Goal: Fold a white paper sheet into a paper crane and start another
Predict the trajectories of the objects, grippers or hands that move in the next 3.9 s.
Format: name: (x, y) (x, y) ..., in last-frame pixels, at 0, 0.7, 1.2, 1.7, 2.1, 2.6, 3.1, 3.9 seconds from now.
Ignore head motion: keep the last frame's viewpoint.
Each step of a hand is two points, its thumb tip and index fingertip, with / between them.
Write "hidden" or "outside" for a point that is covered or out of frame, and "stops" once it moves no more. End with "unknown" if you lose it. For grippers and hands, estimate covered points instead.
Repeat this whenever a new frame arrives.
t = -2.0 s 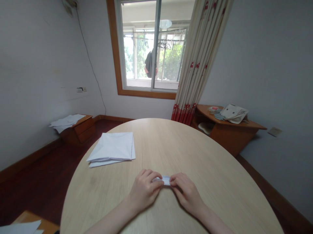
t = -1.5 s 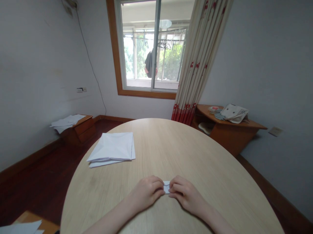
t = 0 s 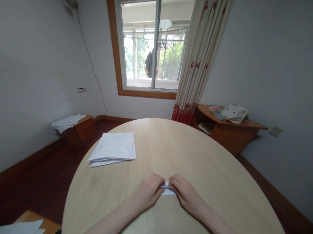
white origami paper crane: (167, 188) (166, 189) (166, 190) (166, 189) (163, 184) (163, 179) (161, 179) (163, 191)
left hand: (161, 189)/(164, 187) (162, 190)/(164, 190) (162, 191)/(164, 187) (163, 189)/(163, 190) (157, 181)/(161, 182) (160, 185)/(161, 175) (157, 181)/(159, 170) (157, 179)/(158, 168)
right hand: (171, 185)/(168, 191) (169, 184)/(167, 189) (169, 184)/(169, 188) (170, 184)/(166, 188) (167, 186)/(160, 178) (166, 186)/(161, 173) (166, 190)/(160, 176) (169, 195)/(158, 184)

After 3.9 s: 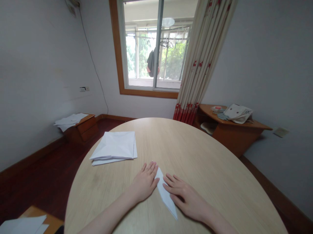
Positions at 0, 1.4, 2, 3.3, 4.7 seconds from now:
left hand: (158, 179)/(159, 167) (163, 189)/(165, 187) (163, 183)/(163, 187) (160, 182)/(164, 170) (164, 186)/(163, 175)
right hand: (170, 194)/(159, 184) (174, 189)/(164, 182) (170, 184)/(166, 186) (169, 183)/(162, 171) (169, 183)/(164, 174)

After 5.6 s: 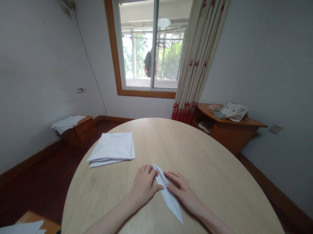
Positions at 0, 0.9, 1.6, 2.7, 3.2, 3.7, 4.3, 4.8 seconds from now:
left hand: (162, 188)/(157, 178) (158, 175)/(158, 179) (161, 180)/(164, 175) (160, 181)/(161, 176) (158, 184)/(158, 170) (158, 181)/(163, 175) (156, 185)/(163, 183) (159, 194)/(163, 184)
right hand: (166, 184)/(163, 174) (173, 183)/(167, 170) (169, 184)/(166, 170) (169, 181)/(170, 166) (169, 184)/(168, 168) (169, 180)/(166, 171) (170, 183)/(166, 187) (172, 189)/(167, 188)

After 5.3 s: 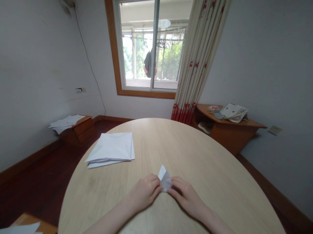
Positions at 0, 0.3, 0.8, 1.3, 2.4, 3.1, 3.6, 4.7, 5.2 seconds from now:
left hand: (162, 186)/(160, 192) (160, 186)/(161, 187) (159, 186)/(161, 170) (159, 185)/(165, 176) (166, 189)/(164, 180) (164, 185)/(161, 164) (166, 182)/(162, 182) (168, 189)/(164, 193) (167, 187)/(166, 189)
right hand: (167, 187)/(167, 193) (168, 185)/(166, 182) (170, 185)/(164, 170) (168, 185)/(161, 175) (170, 180)/(169, 183) (170, 180)/(173, 189) (172, 181)/(172, 188) (172, 182)/(167, 181) (170, 185)/(167, 188)

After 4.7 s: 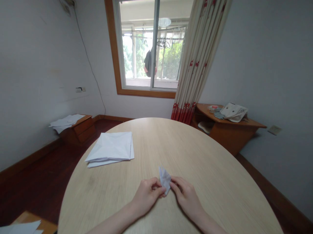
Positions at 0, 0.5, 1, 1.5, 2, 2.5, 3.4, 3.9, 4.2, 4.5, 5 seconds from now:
white origami paper crane: (165, 181) (163, 180) (165, 180) (165, 177) (165, 177) (165, 185) (167, 188) (167, 190) (166, 190) (167, 193) (167, 190)
left hand: (167, 188)/(162, 192) (166, 186)/(165, 188) (166, 186)/(164, 186) (166, 184)/(167, 183) (162, 180)/(160, 166) (165, 182)/(163, 184) (166, 183)/(165, 185) (167, 184)/(167, 187) (165, 181)/(167, 187) (167, 183)/(165, 188) (163, 180)/(161, 186)
right hand: (170, 181)/(166, 180) (169, 184)/(165, 187) (165, 193)/(165, 188) (168, 186)/(165, 184) (168, 184)/(164, 177) (167, 186)/(166, 191) (165, 194)/(164, 183) (170, 192)/(166, 186) (171, 183)/(166, 186) (168, 185)/(166, 189) (170, 182)/(169, 188)

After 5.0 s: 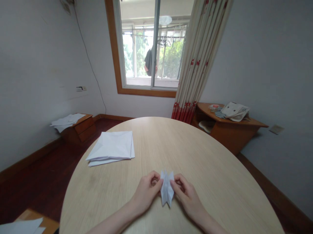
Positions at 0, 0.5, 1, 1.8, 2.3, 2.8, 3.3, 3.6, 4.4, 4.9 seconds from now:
white origami paper crane: (167, 189) (166, 185) (167, 187) (165, 175) (166, 171) (165, 171) (163, 174) (162, 175) (164, 180) (168, 191)
left hand: (164, 179)/(161, 185) (159, 179)/(155, 179) (162, 182)/(155, 178) (154, 169)/(152, 173) (152, 164)/(150, 171) (151, 164)/(149, 171) (148, 169)/(154, 164) (159, 180)/(161, 172) (157, 172)/(157, 176) (164, 181)/(163, 183)
right hand: (170, 181)/(169, 187) (173, 182)/(178, 187) (174, 177)/(179, 186) (178, 171)/(178, 179) (181, 168)/(183, 177) (181, 168)/(183, 177) (177, 170)/(176, 179) (177, 172)/(175, 184) (176, 174)/(176, 177) (172, 179)/(174, 182)

